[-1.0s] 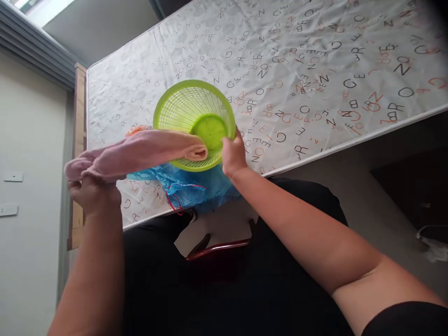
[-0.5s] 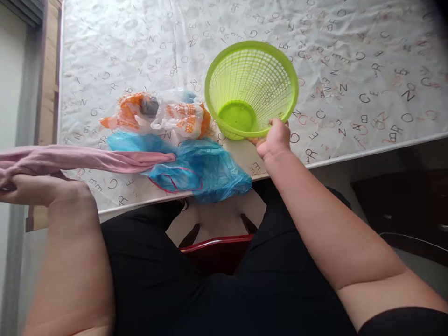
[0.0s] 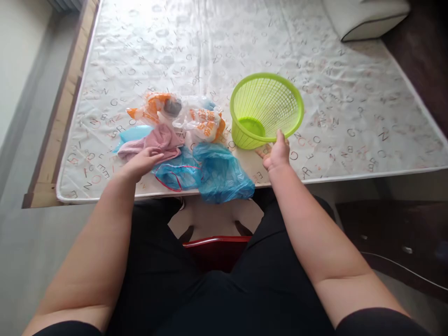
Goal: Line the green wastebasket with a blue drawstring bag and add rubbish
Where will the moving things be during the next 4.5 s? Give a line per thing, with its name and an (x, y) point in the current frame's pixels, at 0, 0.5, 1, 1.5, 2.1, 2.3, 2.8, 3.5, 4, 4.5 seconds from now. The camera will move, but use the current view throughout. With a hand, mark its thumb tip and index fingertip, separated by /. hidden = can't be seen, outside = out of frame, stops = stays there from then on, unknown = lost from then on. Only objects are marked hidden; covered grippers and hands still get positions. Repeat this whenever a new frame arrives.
green plastic wastebasket: (266, 110) (276, 117) stops
pink towel: (154, 143) (145, 150) stops
blue drawstring bag: (221, 174) (221, 174) (221, 174) (221, 174) (221, 174) (221, 174) (221, 174) (213, 174) (219, 176) (219, 195)
left hand: (167, 157)/(163, 154) (171, 167)/(173, 165) (157, 184)/(163, 175) (157, 185)/(161, 172) (148, 183)/(152, 176) (146, 183)/(150, 176) (145, 183)/(147, 185) (144, 184)/(148, 182) (217, 189)/(210, 169) (214, 194)/(210, 186)
right hand: (279, 131)/(277, 131) (275, 152)/(267, 154) (282, 171)/(270, 169) (272, 181)/(263, 176) (272, 180)/(265, 179) (275, 180)/(268, 179) (263, 178)/(260, 177) (234, 182)/(226, 171) (229, 194)/(231, 159) (216, 202)/(232, 177)

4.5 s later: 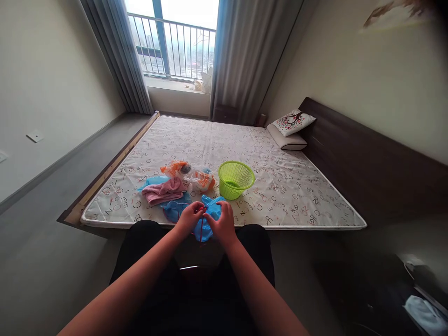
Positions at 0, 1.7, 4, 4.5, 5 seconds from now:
blue drawstring bag: (209, 217) (203, 219) (232, 180) (216, 189) (206, 193)
right hand: (207, 212)/(216, 203) (233, 228)/(229, 216) (240, 186)/(236, 184) (214, 192)/(214, 186) (210, 192)/(210, 189)

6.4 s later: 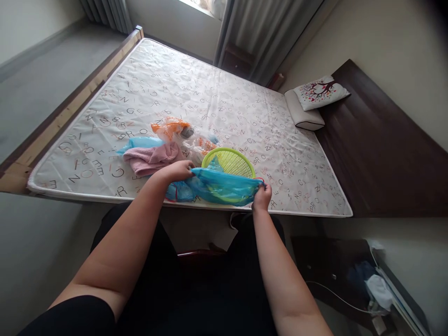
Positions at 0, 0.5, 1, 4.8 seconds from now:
green plastic wastebasket: (227, 173) (227, 173) (227, 173) (220, 185)
blue drawstring bag: (225, 185) (228, 184) (226, 175) (223, 187)
left hand: (193, 179)/(196, 173) (200, 182)/(204, 172) (201, 157)/(202, 156) (207, 167)/(200, 160)
right hand: (260, 182)/(258, 183) (257, 171)/(257, 165) (247, 164)/(243, 164) unknown

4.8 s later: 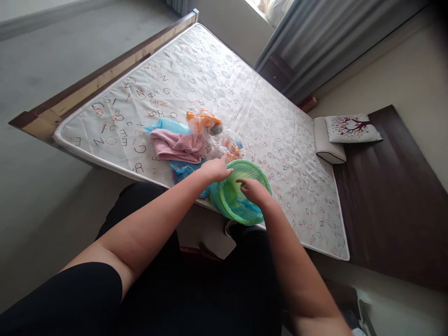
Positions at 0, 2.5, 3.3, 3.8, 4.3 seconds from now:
green plastic wastebasket: (243, 192) (245, 169) (260, 173) stops
blue drawstring bag: (242, 194) (242, 171) (259, 176) (258, 174) (256, 173)
left hand: (233, 170)/(225, 160) (229, 165)/(230, 147) (220, 169)/(218, 159) (223, 168)/(224, 157) unknown

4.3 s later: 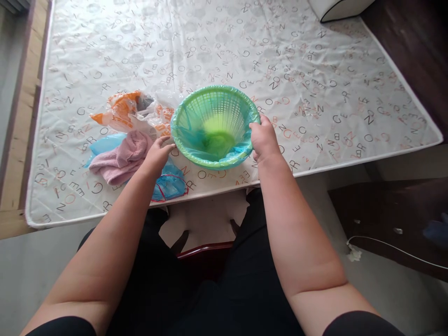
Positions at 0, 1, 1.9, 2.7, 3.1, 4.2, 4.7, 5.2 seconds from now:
green plastic wastebasket: (216, 127) (213, 126) (215, 125) (207, 137) stops
blue drawstring bag: (216, 132) (213, 131) (215, 130) (218, 142) stops
white and orange plastic bag: (161, 121) (161, 121) (161, 121) (163, 134) (140, 123) (150, 169) (143, 178) (116, 169)
right hand: (248, 118)/(246, 115) (247, 118)/(245, 113) (246, 119)/(246, 114) (244, 113)/(260, 80) (182, 142)/(179, 99) (143, 170)/(151, 149) unknown

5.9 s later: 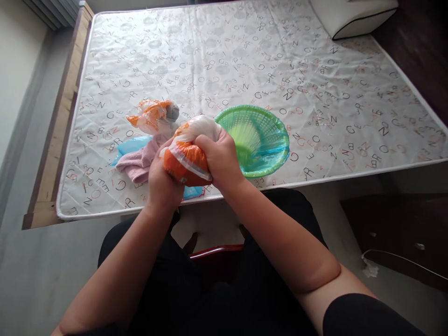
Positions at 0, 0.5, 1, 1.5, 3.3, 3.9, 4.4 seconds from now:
green plastic wastebasket: (252, 141) (252, 141) (252, 141) (252, 141) (249, 139) (234, 133) (228, 125)
blue drawstring bag: (256, 146) (256, 146) (256, 146) (256, 146) (235, 150) (224, 141) (225, 133)
white and orange plastic bag: (193, 150) (203, 139) (216, 138) (252, 130) (243, 144) stops
right hand: (192, 138)/(196, 135) (202, 136)/(212, 133) (211, 145)/(216, 122) (246, 129)/(254, 121) (274, 130)/(273, 119) (261, 134)/(264, 121) (257, 131)/(257, 129)

